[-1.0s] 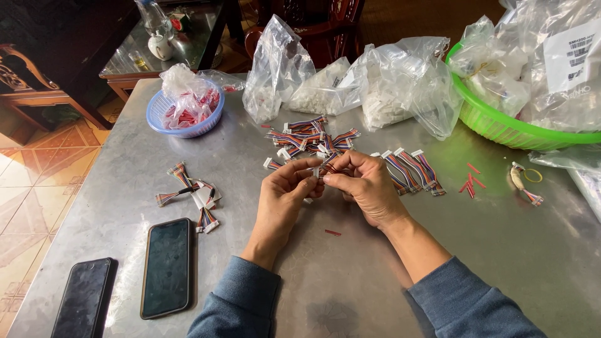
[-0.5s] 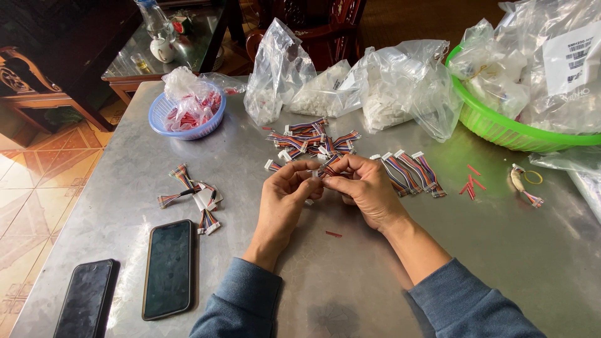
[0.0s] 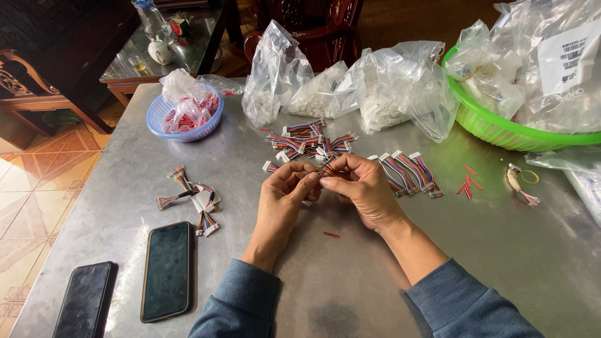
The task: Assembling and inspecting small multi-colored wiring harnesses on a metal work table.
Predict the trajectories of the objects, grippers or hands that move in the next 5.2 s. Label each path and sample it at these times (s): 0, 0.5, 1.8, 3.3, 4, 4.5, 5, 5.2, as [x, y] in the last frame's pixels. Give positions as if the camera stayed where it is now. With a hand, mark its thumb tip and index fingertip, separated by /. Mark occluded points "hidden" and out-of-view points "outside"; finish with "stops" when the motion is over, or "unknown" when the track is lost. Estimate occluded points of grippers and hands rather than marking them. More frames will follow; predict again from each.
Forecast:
right hand: [317, 180]/[321, 175] [317, 182]/[319, 175] [326, 179]/[330, 176] [330, 178]/[335, 176] [322, 178]/[327, 178] [318, 180]/[325, 176] [327, 179]/[332, 177] [327, 179]/[333, 177]

